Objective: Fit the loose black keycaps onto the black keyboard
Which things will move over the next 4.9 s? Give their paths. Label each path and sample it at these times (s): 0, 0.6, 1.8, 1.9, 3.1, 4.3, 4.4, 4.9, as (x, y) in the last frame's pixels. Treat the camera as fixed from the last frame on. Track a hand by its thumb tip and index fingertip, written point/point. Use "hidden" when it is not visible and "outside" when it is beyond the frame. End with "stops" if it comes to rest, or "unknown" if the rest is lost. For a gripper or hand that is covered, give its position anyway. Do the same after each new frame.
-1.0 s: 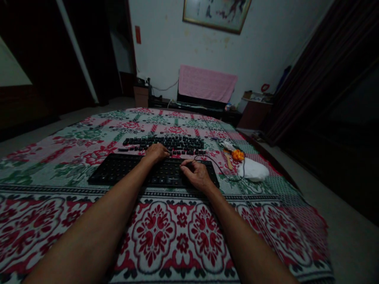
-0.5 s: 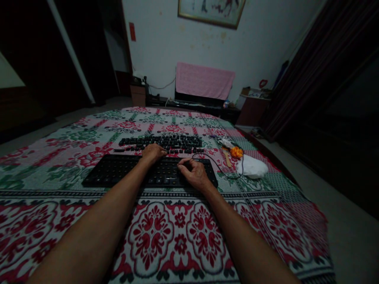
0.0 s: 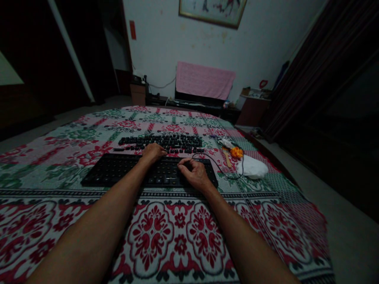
left hand: (167, 153)/(164, 151) (167, 153)/(164, 151) (155, 165)/(156, 159) (155, 165)/(156, 159) (155, 165)/(156, 159) (161, 168)/(167, 162) (163, 169)/(167, 169) (162, 169)/(165, 169)
right hand: (180, 166)/(179, 166) (181, 166)/(180, 166) (170, 176)/(169, 174) (170, 177)/(169, 174) (166, 179)/(164, 178) (168, 163)/(168, 162) stops

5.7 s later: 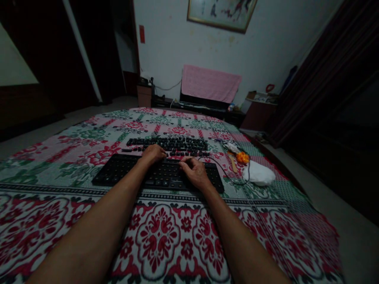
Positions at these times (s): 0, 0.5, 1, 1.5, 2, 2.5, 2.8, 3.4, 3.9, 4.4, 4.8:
thin metal prying tool: hidden hidden hidden (166, 179) (166, 179) (166, 176) (168, 176) (165, 176) (169, 170) (171, 156) (170, 154)
left hand: (165, 156)/(165, 154) (167, 157)/(166, 154) (163, 153)/(162, 151) (157, 159)/(156, 159) (157, 159)/(155, 161) (157, 159)/(155, 160) (158, 159)/(156, 161) (158, 159)/(157, 159) (158, 160)/(156, 158) (156, 157)/(158, 154) (161, 162)/(165, 161)
right hand: (181, 163)/(181, 162) (181, 163)/(181, 163) (176, 167)/(176, 166) (168, 178)/(167, 177) (169, 179)/(167, 178) (165, 182)/(163, 182) (166, 177)/(166, 177) (166, 178)/(164, 178) (166, 172)/(168, 173) (169, 156)/(171, 156) (166, 155)/(166, 154)

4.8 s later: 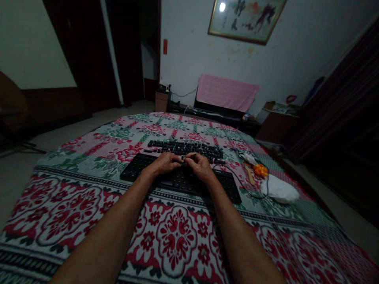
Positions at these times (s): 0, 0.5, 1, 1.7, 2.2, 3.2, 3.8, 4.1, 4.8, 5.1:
thin metal prying tool: (189, 159) (188, 160) (188, 160) hidden hidden (177, 178) (175, 180) (181, 172) (175, 176) (182, 163)
left hand: (179, 165)/(182, 165) (180, 165)/(182, 165) (178, 163)/(180, 161) (178, 157)/(178, 156) (178, 158)/(178, 155) (168, 162)/(170, 161) stops
right hand: (186, 159)/(185, 158) (187, 162)/(185, 160) (187, 161)/(186, 161) (192, 158)/(191, 158) (192, 158)/(191, 158) (177, 179)/(175, 179) (177, 184)/(175, 184) (178, 177)/(177, 177) (176, 177)/(174, 178) (181, 166)/(179, 166)

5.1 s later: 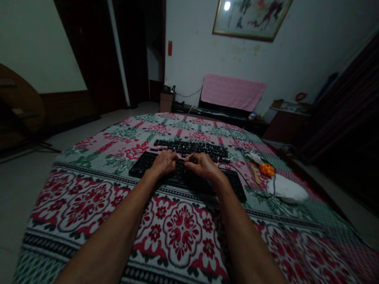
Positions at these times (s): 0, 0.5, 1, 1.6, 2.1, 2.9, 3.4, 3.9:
black keyboard: (187, 177) (187, 177) (187, 177) (187, 177) (187, 177) (187, 177) (189, 175) (200, 176)
thin metal prying tool: (187, 161) (195, 155) hidden hidden hidden hidden hidden hidden
black keycap: hidden (189, 162) (182, 156) (178, 155) (178, 155) (178, 155) hidden hidden
left hand: (175, 161)/(178, 160) (186, 166)/(189, 166) (180, 159)/(182, 158) (178, 155)/(177, 154) unknown
right hand: (187, 163)/(185, 163) (192, 158)/(191, 157) (192, 162)/(191, 161) (193, 160)/(192, 161) (193, 160)/(192, 161) (193, 160)/(192, 162) (193, 159)/(192, 160) (200, 159)/(200, 161)

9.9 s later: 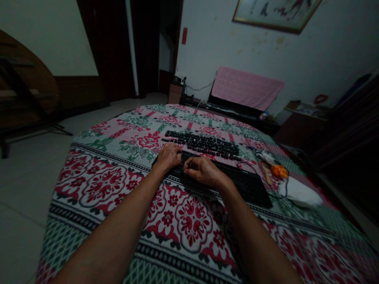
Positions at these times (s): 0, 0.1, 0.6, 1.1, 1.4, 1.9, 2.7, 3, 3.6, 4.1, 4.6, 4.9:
thin metal prying tool: (187, 167) (186, 166) (188, 164) (196, 159) (202, 164) (201, 168) (206, 166) (207, 165) (195, 170) stops
left hand: (179, 154)/(181, 152) (179, 155)/(181, 153) (179, 154)/(181, 153) (179, 154)/(181, 153) (180, 154)/(181, 153) (175, 154)/(181, 152) (181, 175)/(184, 168) stops
right hand: (187, 172)/(185, 171) (186, 171)/(184, 171) (188, 168)/(187, 168) (192, 163)/(193, 162) (200, 168)/(200, 166) (199, 174)/(198, 172) (204, 169)/(203, 168) (206, 168)/(206, 167) (193, 173)/(193, 171) (191, 170)/(192, 170) stops

